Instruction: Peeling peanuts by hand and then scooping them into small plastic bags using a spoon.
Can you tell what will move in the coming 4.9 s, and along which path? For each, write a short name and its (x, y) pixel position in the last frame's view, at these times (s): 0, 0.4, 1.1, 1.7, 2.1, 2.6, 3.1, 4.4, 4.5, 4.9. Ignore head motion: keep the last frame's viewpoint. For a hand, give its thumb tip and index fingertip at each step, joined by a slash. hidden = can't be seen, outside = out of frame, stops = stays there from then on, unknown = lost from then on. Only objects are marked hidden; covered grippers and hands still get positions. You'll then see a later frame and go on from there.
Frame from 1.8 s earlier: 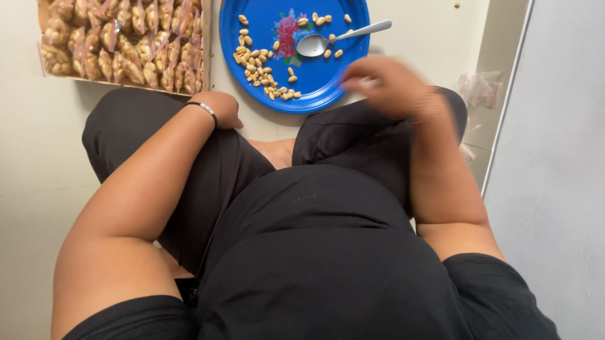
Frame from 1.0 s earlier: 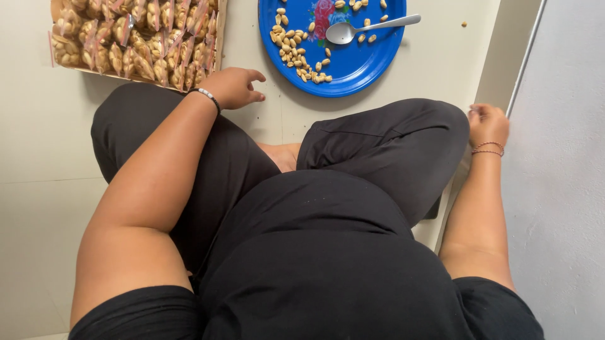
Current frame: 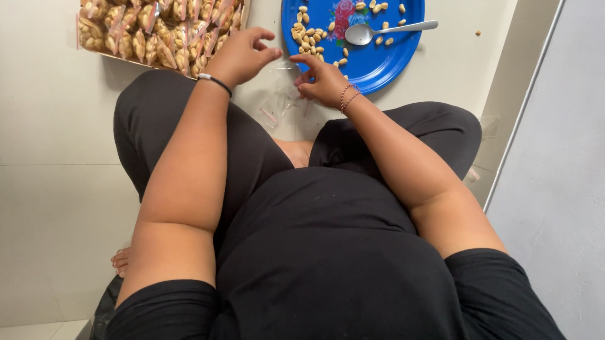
metal spoon: (385, 31) (385, 31) (385, 31) (385, 31) (385, 31) (385, 31) (385, 31) (362, 63) (352, 57) (327, 28)
blue floral plate: (353, 24) (353, 24) (353, 24) (353, 24) (353, 24) (353, 24) (362, 20) (334, 49) stops
small clear zip bag: (291, 74) (302, 49) (317, 45) (306, 49) (313, 54) (314, 52) (300, 36) (281, 17) stops
left hand: (279, 51)/(272, 38) (290, 53)/(290, 35) (314, 49)/(312, 54) (295, 58)/(287, 66) (298, 60)/(283, 62) (321, 68)/(323, 32) (312, 52)/(313, 19) (297, 26)/outside stops
right hand: (304, 86)/(290, 60) (314, 58)/(316, 42) (312, 54)/(328, 61) (312, 57)/(319, 63) (320, 51)/(323, 43) (321, 52)/(314, 50) (317, 85)/(319, 85) (378, 62)/(378, 61) (374, 57)/(372, 55) (344, 31)/(341, 32)

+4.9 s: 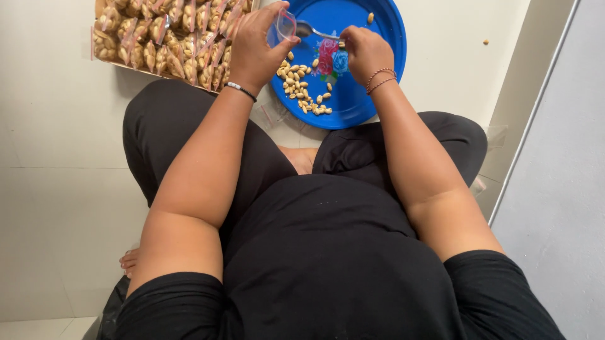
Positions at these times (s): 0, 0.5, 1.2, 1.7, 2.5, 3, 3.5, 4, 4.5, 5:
metal spoon: (327, 36) (338, 82) (371, 54) (361, 54) (356, 52) (368, 47) (380, 48) (358, 95) (336, 80) (366, 56)
small clear zip bag: (283, 27) (291, 31) (310, 52) (317, 61) (323, 64) (320, 62) (317, 59) (308, 43) (304, 41) (303, 52)
spoonful of peeled peanuts: hidden (309, 93) (342, 55) (332, 60) (324, 64) (320, 63) (316, 59) (309, 44) (305, 42) (304, 52)
spoonful of peeled peanuts: hidden hidden hidden hidden hidden hidden hidden (311, 100) (306, 81) (334, 53)
left hand: (297, 37)/(287, 6) (302, 43)/(295, 17) (314, 64)/(310, 38) (322, 74)/(316, 55) (323, 78)/(323, 55) (322, 76)/(323, 53) (320, 68)/(323, 51) (317, 53)/(314, 23) (310, 52)/(311, 24) (305, 60)/(309, 38)
right hand: (345, 39)/(343, 40) (356, 75)/(351, 79) (401, 52)/(405, 50) (383, 47)/(390, 44) (390, 39)/(393, 50) (396, 33)/(413, 42) (413, 23)/(421, 28) (371, 85)/(379, 80) (355, 77)/(352, 79) (396, 53)/(394, 51)

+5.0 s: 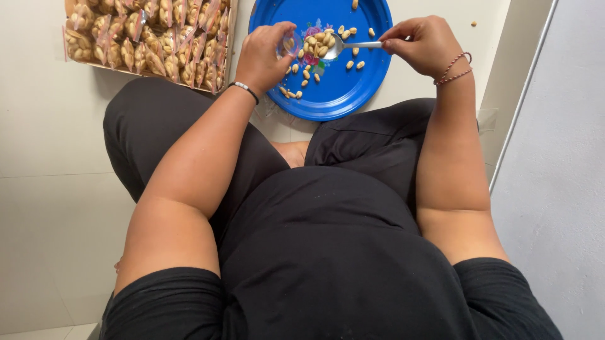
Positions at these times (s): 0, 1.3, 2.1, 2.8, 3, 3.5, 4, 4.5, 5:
metal spoon: (354, 45) (326, 60) (328, 56) (328, 58) (360, 39) (365, 46) (363, 61) (375, 51) (375, 51)
small clear zip bag: (289, 44) (310, 64) (315, 66) (310, 66) (305, 52) (285, 40) (288, 51) (314, 62) (320, 54)
spoonful of peeled peanuts: (320, 43) (316, 59) hidden hidden hidden hidden hidden hidden hidden
left hand: (292, 52)/(295, 29) (317, 76)/(323, 43) (323, 74)/(329, 35) (316, 71)/(324, 32) (307, 53)/(310, 14) (287, 42)/outside (283, 46)/outside (319, 60)/(338, 26) (320, 48)/(322, 52)
right hand: (383, 41)/(381, 39) (322, 69)/(333, 71) (314, 71)/(332, 76) (320, 71)/(337, 74) (392, 27)/(376, 35) (382, 34)/(375, 41) (385, 56)/(397, 57) (317, 83)/(307, 46) (312, 69)/(313, 52)

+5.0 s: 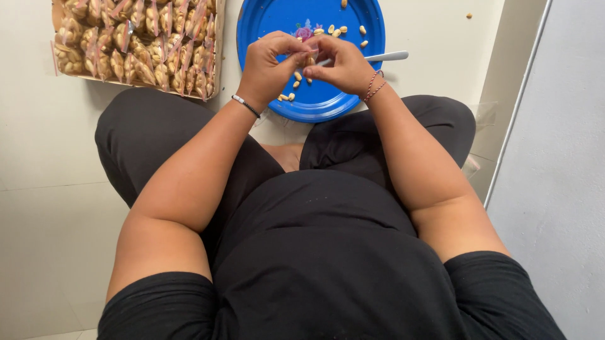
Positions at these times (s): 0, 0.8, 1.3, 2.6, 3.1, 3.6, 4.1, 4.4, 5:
small clear zip bag: hidden hidden hidden hidden (299, 48) (265, 69) (251, 52) (258, 58) (267, 70)
small clear zip bag: hidden hidden hidden hidden (303, 56) (263, 75) (247, 42) (248, 39) (257, 46)
left hand: (308, 52)/(310, 56) (298, 49)/(298, 49) (305, 54)/(305, 56) unknown
right hand: (301, 73)/(302, 56) (315, 48)/(317, 48) (308, 55)/(312, 53) (273, 112)/(269, 113) (306, 41)/(303, 36) (270, 89)/(271, 87) (272, 80)/(272, 69) (279, 68)/(276, 68) (280, 79)/(283, 60)

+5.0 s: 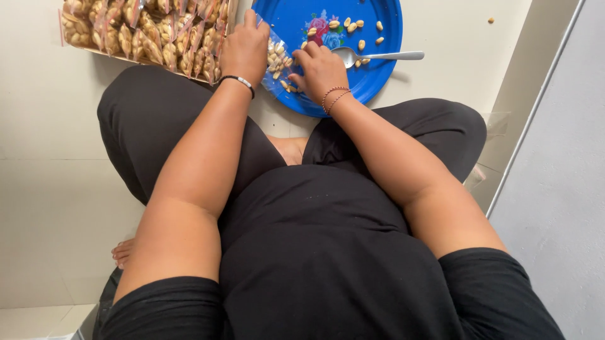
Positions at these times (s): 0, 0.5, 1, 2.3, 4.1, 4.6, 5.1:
metal spoon: (372, 57) (372, 57) (372, 57) (372, 57) (329, 39) (317, 12) (335, 21)
small clear zip bag: (278, 66) (292, 44) (304, 33) (306, 31) hidden hidden (265, 4)
small clear zip bag: (270, 40) (258, 38) hidden hidden (252, 101) stops
left hand: (252, 39)/(259, 35) (239, 37)/(249, 37) (305, 50)/(290, 61) (292, 50)/(282, 59) unknown
right hand: (291, 76)/(296, 57) (310, 43)/(308, 46) (313, 33)/(323, 33) (316, 36)/(324, 40) (357, 12)/(350, 15) outside outside

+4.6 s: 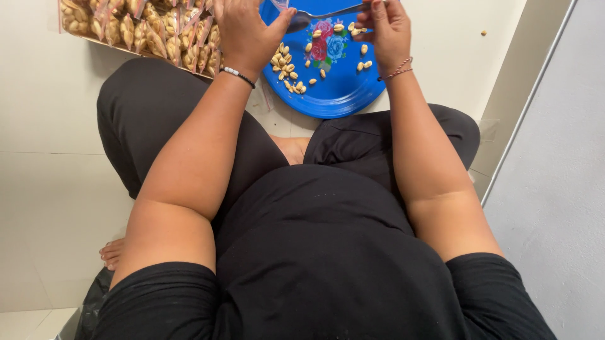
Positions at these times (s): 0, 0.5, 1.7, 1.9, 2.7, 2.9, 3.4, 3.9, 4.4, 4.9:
metal spoon: (331, 14) (346, 24) (382, 8) (387, 6) (398, 43) (354, 45) (358, 21) (335, 68) (370, 33) (357, 20)
small clear zip bag: hidden (278, 3) outside outside (290, 15) (289, 16) (289, 16) (293, 22) (297, 30) (300, 39)
spoonful of peeled peanuts: hidden hidden hidden hidden (301, 79) (301, 79) (301, 79) (307, 89) (335, 49) (323, 35)
right hand: (375, 5)/(365, 2) outside/(383, 3) outside (461, 2)/(451, 7) (446, 17)/(439, 30) (392, 9)/(383, 20) (418, 8)/(407, 7) (369, 41)/(361, 51) (429, 1)/(414, 14) outside/(406, 12)

